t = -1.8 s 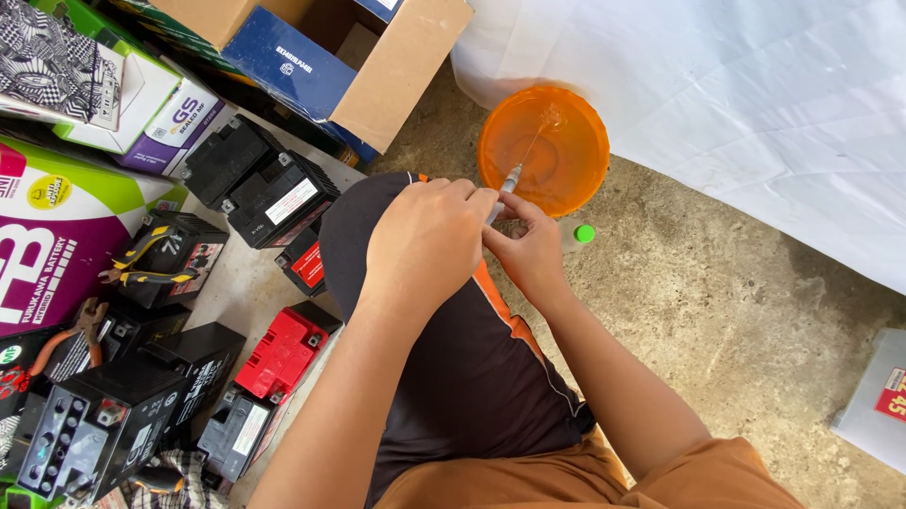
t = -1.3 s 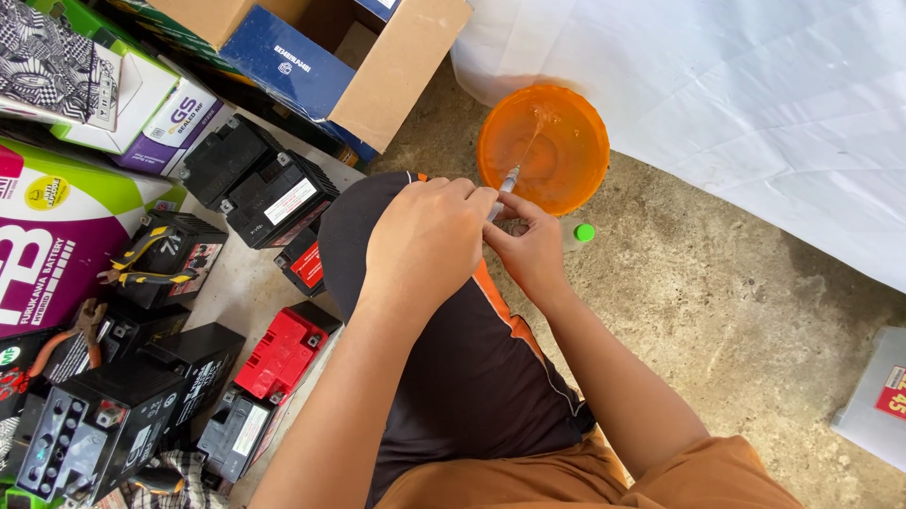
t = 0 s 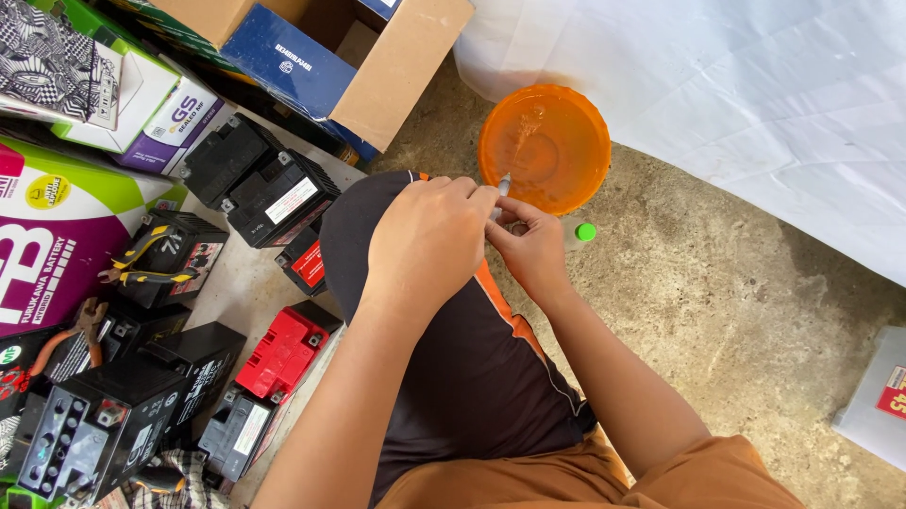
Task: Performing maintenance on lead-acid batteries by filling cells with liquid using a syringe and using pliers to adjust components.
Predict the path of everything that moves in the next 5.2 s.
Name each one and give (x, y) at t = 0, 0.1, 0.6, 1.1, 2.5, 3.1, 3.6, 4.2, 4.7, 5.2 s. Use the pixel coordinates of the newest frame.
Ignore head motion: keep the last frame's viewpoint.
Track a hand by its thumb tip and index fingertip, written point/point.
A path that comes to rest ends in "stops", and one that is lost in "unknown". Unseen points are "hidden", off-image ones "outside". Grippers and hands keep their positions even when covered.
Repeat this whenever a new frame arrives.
clear plastic syringe with needle: (500, 195) (500, 195) (496, 193) (488, 180) outside outside outside outside outside outside
left hand: (469, 208)/(479, 210) (469, 208)/(478, 211) (458, 201)/(469, 218) (456, 207)/(460, 209) outside outside outside outside outside outside
right hand: (480, 221)/(490, 200) (480, 220)/(490, 199) (478, 216)/(484, 201) (473, 210)/(487, 184) outside outside outside outside outside outside

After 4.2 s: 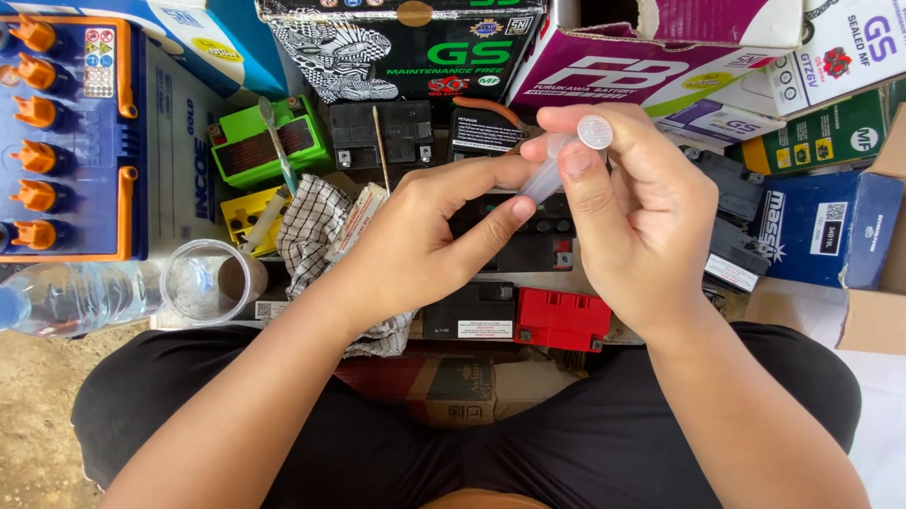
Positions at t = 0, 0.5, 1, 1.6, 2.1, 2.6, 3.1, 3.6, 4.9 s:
clear plastic syringe with needle: (549, 173) (543, 168) (542, 163) (548, 164) (555, 166) (584, 189) (584, 185) (586, 184) (614, 176)
left hand: (519, 212)/(535, 179) (517, 209)/(538, 170) (526, 208)/(546, 159) (528, 206)/(545, 160) (528, 210)/(550, 160) (544, 219)/(592, 171) (542, 217)/(579, 178) (543, 213)/(578, 177) (544, 217)/(571, 143)
right hand: (564, 150)/(548, 123) (555, 151)/(538, 107) (553, 136)/(540, 98) (561, 131)/(550, 95) (573, 136)/(561, 103) (600, 173)/(611, 144) (603, 159)/(612, 142) (604, 153)/(613, 137) (666, 152)/(674, 128)

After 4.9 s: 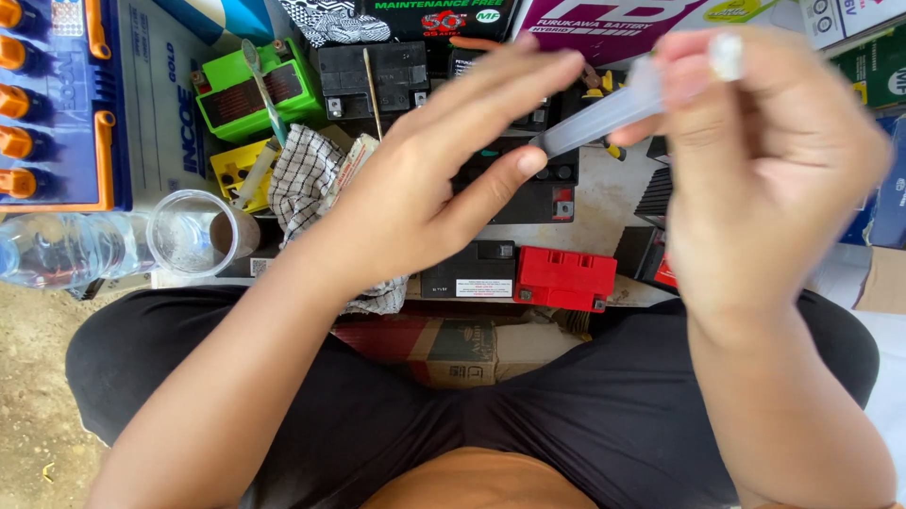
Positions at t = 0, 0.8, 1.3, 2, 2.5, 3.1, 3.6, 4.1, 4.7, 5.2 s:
clear plastic syringe with needle: (619, 107) (331, 261) (248, 287) (236, 289) (170, 280) (188, 240) (531, 138) (583, 87) (572, 92) (534, 89)
left hand: (539, 161)/(568, 67) (279, 287)/(332, 254) (215, 301)/(264, 270) (208, 300)/(255, 269) (142, 295)/(191, 272) (157, 279)/(219, 223) (421, 381)/(444, 376) (537, 147)/(566, 82) (536, 145)/(556, 82) (518, 149)/(527, 74)
right hand: (681, 73)/(690, 45) (392, 281)/(386, 237) (304, 302)/(274, 261) (283, 304)/(253, 280) (206, 277)/(178, 258) (211, 256)/(186, 195) (612, 75)/(571, 30) (622, 51)/(597, 3) (607, 52)/outside (551, 69)/(551, 9)

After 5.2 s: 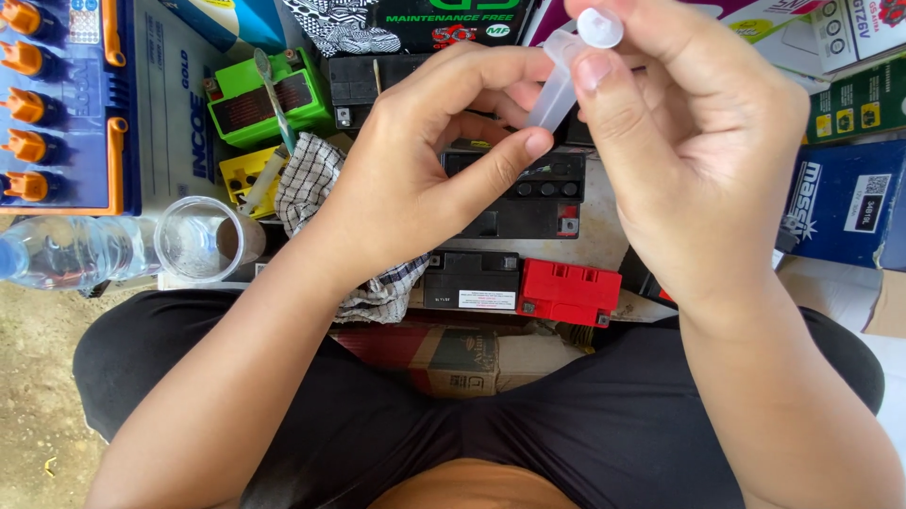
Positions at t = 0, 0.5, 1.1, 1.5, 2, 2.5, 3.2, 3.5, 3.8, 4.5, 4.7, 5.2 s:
clear plastic syringe with needle: (561, 86) (545, 105) (541, 107) (542, 107) (539, 114) (539, 115) (579, 125) (585, 122) stops
left hand: (540, 147)/(554, 70) (531, 167)/(553, 105) (519, 152)/(546, 95) (530, 152)/(546, 100) (530, 157)/(544, 109) (526, 160)/(546, 113) (548, 166)/(578, 116) stops
right hand: (579, 67)/(583, 5) (556, 91)/(556, 43) (552, 78)/(553, 37) (557, 74)/(565, 36) (549, 78)/(562, 47) (550, 80)/(565, 47) (601, 95)/(616, 74) (614, 90)/(624, 69) (620, 85)/(627, 66) (630, 81)/(642, 57) (629, 83)/(642, 58) (640, 80)/(656, 58)

